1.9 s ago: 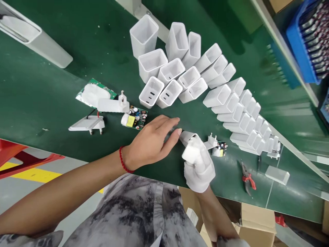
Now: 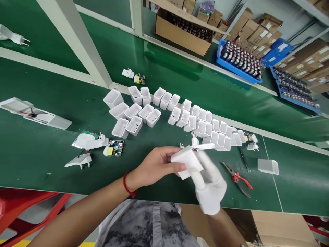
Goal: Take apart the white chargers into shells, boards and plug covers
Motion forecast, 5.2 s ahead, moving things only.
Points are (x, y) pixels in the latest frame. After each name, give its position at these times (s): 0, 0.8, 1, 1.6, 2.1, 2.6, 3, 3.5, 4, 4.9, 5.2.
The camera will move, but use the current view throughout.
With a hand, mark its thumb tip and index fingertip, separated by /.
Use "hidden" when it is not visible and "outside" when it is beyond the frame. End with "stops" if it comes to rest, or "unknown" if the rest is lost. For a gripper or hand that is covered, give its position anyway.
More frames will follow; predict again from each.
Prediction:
white charger shell: (186, 162) (222, 107) (216, 91) (217, 117) stops
circuit board with wired plug cover: (195, 146) (222, 102) (230, 91) (228, 91) (228, 91) (228, 91) (228, 91) (228, 91) (228, 91) hidden hidden
white charger shell: (153, 117) (153, 117) (153, 117) (154, 123) (164, 135) (165, 149) (164, 153) (161, 153) (164, 155) (163, 158) (163, 157)
circuit board with wired plug cover: (138, 79) (138, 79) (138, 79) (138, 79) (170, 61) (172, 143) (163, 152) (165, 148) (161, 150) (166, 151) (165, 151)
left hand: (189, 168)/(191, 153) (171, 151)/(176, 145) (166, 144)/(172, 138) (151, 134)/(160, 129) (159, 143)/(164, 137) (163, 159)/(165, 137) (165, 165)/(164, 140) (160, 164)/(156, 142) (161, 164)/(168, 145) (167, 161)/(168, 144) (167, 159)/(166, 145)
right hand: (191, 167)/(201, 149) (231, 109)/(224, 103) (218, 96)/(227, 91) (185, 92)/(181, 83) (184, 84)/(187, 71) (192, 152)/(210, 115) (179, 160)/(196, 128) (181, 159)/(201, 129) (172, 162)/(195, 132) (168, 164)/(174, 134) (168, 161)/(174, 135)

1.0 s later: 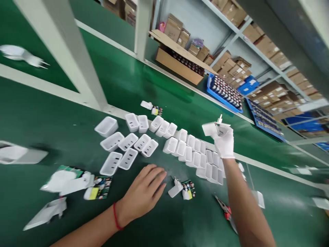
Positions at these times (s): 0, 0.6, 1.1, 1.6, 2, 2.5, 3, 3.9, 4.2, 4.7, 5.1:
white charger shell: (210, 130) (211, 155) stops
white charger shell: (150, 148) (148, 156) (158, 169) (158, 187) (157, 192) (154, 193) (157, 193) (156, 198) stops
circuit board with wired plug cover: (156, 110) (156, 110) (179, 115) (182, 228) (160, 218) (159, 210) (151, 208) (154, 191) stops
left hand: (161, 183)/(167, 175) (145, 172)/(155, 164) (152, 180)/(158, 173) (155, 201)/(159, 173) (157, 208)/(159, 178) (152, 209)/(149, 180) (152, 206)/(162, 181) (160, 202)/(161, 179) (160, 200)/(160, 181) (160, 203)/(160, 180) (159, 200)/(160, 180)
right hand: (210, 130)/(217, 124) (180, 121)/(176, 111) (181, 117)/(183, 104) (191, 204)/(206, 155) (177, 211)/(192, 166) (178, 208)/(198, 168) (168, 211)/(192, 174) (163, 212)/(170, 172) (162, 207)/(170, 173) (162, 207)/(161, 187) (161, 206)/(165, 182)

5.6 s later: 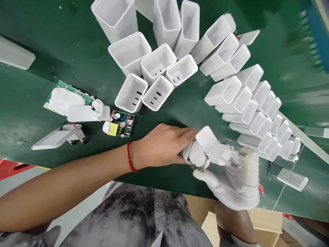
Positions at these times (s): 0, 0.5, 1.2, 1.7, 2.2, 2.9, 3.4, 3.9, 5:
white charger shell: (187, 152) (191, 154) (188, 150) (190, 159) (185, 150) (258, 191) outside (294, 81) outside
circuit board with wired plug cover: (198, 154) (197, 146) (193, 138) (209, 153) (183, 137) (292, 152) outside (309, 60) outside
white charger shell: (242, 113) (242, 113) (242, 113) (242, 113) (242, 113) (242, 113) (242, 113) (242, 113) (254, 121)
left hand: (194, 157)/(197, 137) (193, 162)/(194, 134) (177, 160)/(180, 134) (174, 168)/(173, 120) (177, 168)/(175, 118) (259, 220)/(279, 176) (263, 193)/(291, 155) (207, 156)/(220, 144) (249, 133)/(241, 134)

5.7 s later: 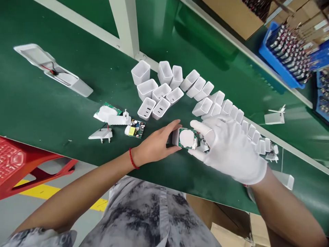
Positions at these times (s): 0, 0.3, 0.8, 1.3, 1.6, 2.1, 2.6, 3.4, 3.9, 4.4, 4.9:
white charger shell: (176, 137) (176, 138) (177, 138) (177, 138) (177, 138) (177, 138) (177, 138) (177, 139) (181, 142) stops
left hand: (180, 147)/(182, 120) (178, 148)/(182, 119) (177, 147)/(181, 119) (176, 146)/(179, 118) (177, 146)/(180, 118) (177, 144)/(180, 117) (177, 145)/(181, 117) (177, 144)/(181, 117) (178, 145)/(185, 129) (179, 147)/(183, 132) (177, 146)/(180, 131)
right hand: (193, 143)/(193, 126) (189, 140)/(186, 128) (186, 137)/(184, 130) (190, 139)/(186, 125) (188, 136)/(184, 125) (188, 137)/(184, 125) (185, 135)/(184, 124) (186, 136)/(177, 118) (179, 147)/(182, 133) (182, 155)/(187, 143) (181, 153)/(177, 141)

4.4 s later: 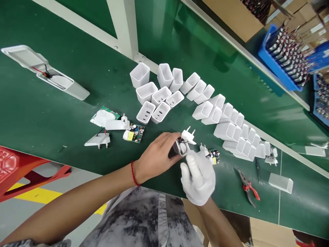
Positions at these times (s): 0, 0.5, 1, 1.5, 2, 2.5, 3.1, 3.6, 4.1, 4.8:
white charger shell: (180, 147) (184, 147) (189, 141) (185, 138) (180, 137) (205, 141) (183, 153) (188, 161) (239, 143) (299, 123)
circuit board with wired plug cover: (185, 143) (184, 138) (194, 134) (187, 132) (176, 140) (193, 123) (184, 155) (199, 185) (263, 149) (324, 114)
left hand: (180, 152)/(183, 136) (177, 151)/(180, 135) (157, 166)/(159, 147) (148, 164)/(147, 147) (146, 163)/(146, 146) (158, 163)/(160, 145) (180, 166)/(181, 145) (196, 169)/(205, 162) (209, 153)/(214, 133) (193, 152)/(196, 143)
right hand: (183, 160)/(188, 149) (181, 158)/(177, 146) (185, 152)/(185, 145) (183, 149)/(180, 143) (180, 146)/(182, 141) (205, 138)/(201, 130) (185, 171)/(203, 161) (202, 169)/(197, 145) unknown

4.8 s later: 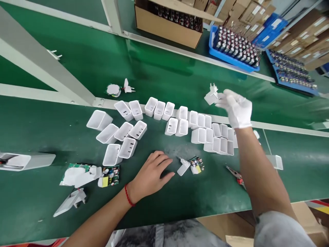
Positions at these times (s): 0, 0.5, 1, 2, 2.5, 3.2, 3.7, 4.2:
circuit board with yellow transformer and plug cover: (196, 165) (196, 165) (197, 167) (208, 170) (210, 170) (210, 170) hidden hidden
white charger shell: (171, 126) (171, 126) (171, 126) (171, 127) (169, 126) (172, 158) (173, 158) (173, 161)
circuit board with wired plug cover: (114, 90) (114, 90) (114, 90) (114, 90) (114, 90) (200, 100) (175, 173) (162, 166)
left hand: (172, 173)/(173, 162) (180, 178)/(181, 164) (184, 167)/(181, 167) (169, 127)/(171, 124) (169, 134)/(170, 137) (169, 169)/(171, 149) (171, 171)/(170, 152) (171, 171)/(170, 152)
right hand: (224, 96)/(222, 93) (233, 145)/(223, 140) (207, 169)/(204, 156) (204, 167)/(204, 158) (201, 109)/(194, 100) (201, 108)/(199, 93) (185, 175)/(183, 156) (178, 166)/(180, 157)

